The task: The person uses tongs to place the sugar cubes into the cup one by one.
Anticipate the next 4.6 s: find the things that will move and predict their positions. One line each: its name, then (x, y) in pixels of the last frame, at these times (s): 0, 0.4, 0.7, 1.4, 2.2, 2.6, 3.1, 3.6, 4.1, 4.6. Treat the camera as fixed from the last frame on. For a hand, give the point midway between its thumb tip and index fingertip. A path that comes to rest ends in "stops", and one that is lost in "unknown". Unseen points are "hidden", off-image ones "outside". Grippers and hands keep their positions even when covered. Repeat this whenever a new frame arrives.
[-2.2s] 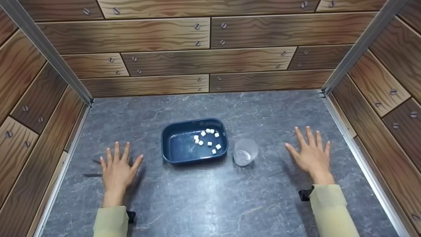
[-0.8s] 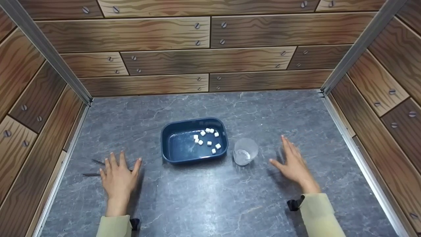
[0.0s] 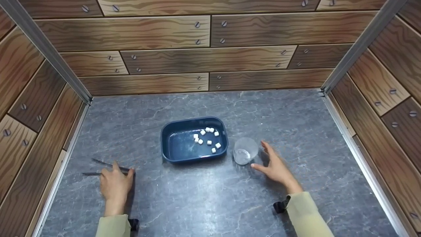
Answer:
black tongs: (109, 169) (109, 168) (111, 165) (115, 158) (114, 158) (116, 158) (118, 157) (117, 156) (117, 154) (117, 149)
left hand: (132, 168) (133, 168) (135, 166) (137, 166) (134, 173) (133, 173) (128, 170) (124, 169) (123, 166) (122, 162)
right hand: (262, 155) (256, 154) (253, 155) (252, 154) (250, 152) (249, 153) stops

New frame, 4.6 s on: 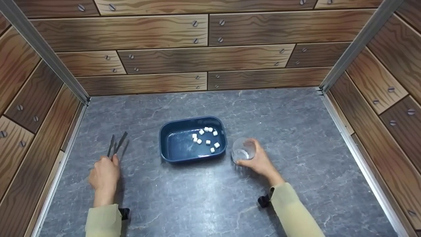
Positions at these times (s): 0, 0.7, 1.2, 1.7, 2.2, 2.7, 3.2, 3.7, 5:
black tongs: (114, 149) (143, 140) (166, 144) (185, 148) (196, 151) (199, 151) (199, 151) (196, 146) (224, 150)
white sugar cube: (212, 150) (212, 150) (212, 150) (212, 150) (212, 150) (212, 150) (212, 149) (210, 143) (239, 145)
left hand: (121, 162) (145, 152) (166, 153) (183, 155) (193, 157) (196, 157) (195, 156) (192, 154) (217, 158)

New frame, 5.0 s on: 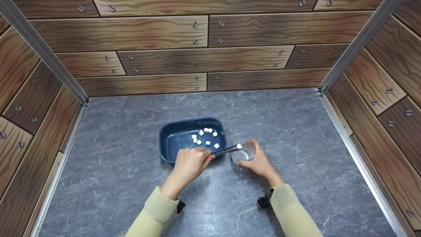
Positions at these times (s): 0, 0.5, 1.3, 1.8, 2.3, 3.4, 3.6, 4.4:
black tongs: (224, 151) (218, 147) (184, 144) stops
white sugar cube: (239, 146) (238, 156) stops
left hand: (217, 159) (215, 155) (184, 154) (181, 156) (184, 155) stops

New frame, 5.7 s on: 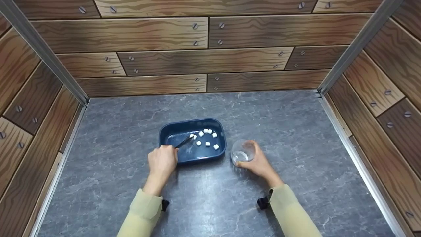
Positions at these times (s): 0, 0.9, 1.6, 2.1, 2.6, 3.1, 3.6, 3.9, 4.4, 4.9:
black tongs: (183, 144) (207, 149) (226, 156) (218, 151) (199, 148) (187, 150) stops
white sugar cube: (192, 136) (222, 141) (241, 150) (242, 154) stops
left hand: (182, 153) (203, 159) (220, 165) (214, 161) (197, 158) (186, 159) stops

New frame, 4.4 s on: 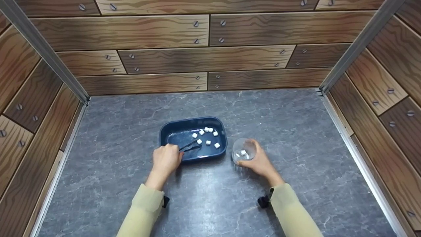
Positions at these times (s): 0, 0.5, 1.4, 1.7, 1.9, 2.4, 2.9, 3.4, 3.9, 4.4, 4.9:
black tongs: (188, 147) (188, 146) (189, 146) (188, 145) (188, 145) (192, 142) (205, 143) (224, 153) (230, 152) (227, 149) (207, 146)
white sugar cube: (199, 142) (199, 142) (199, 141) (198, 140) (198, 139) (204, 134) (221, 135) (239, 147) (244, 147) (238, 153) (238, 153)
left hand: (187, 155) (187, 155) (188, 155) (188, 155) (187, 154) (191, 153) (202, 154) (218, 162) (224, 161) (222, 159) (204, 154)

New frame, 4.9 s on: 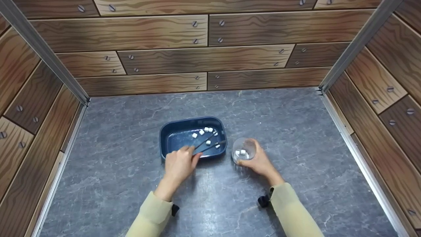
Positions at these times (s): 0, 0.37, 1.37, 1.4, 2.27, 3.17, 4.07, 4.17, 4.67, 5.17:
black tongs: (207, 145) (196, 143) (186, 143) (186, 143) (187, 143) (188, 141) (187, 141) (187, 141) (190, 140) (202, 138)
white sugar cube: (195, 135) (195, 135) (195, 135) (195, 135) (195, 135) (196, 135) (194, 135) (195, 135) (200, 131) (216, 130)
left hand: (204, 154) (194, 152) (185, 154) (185, 154) (186, 153) (187, 151) (186, 151) (186, 151) (189, 150) (198, 150)

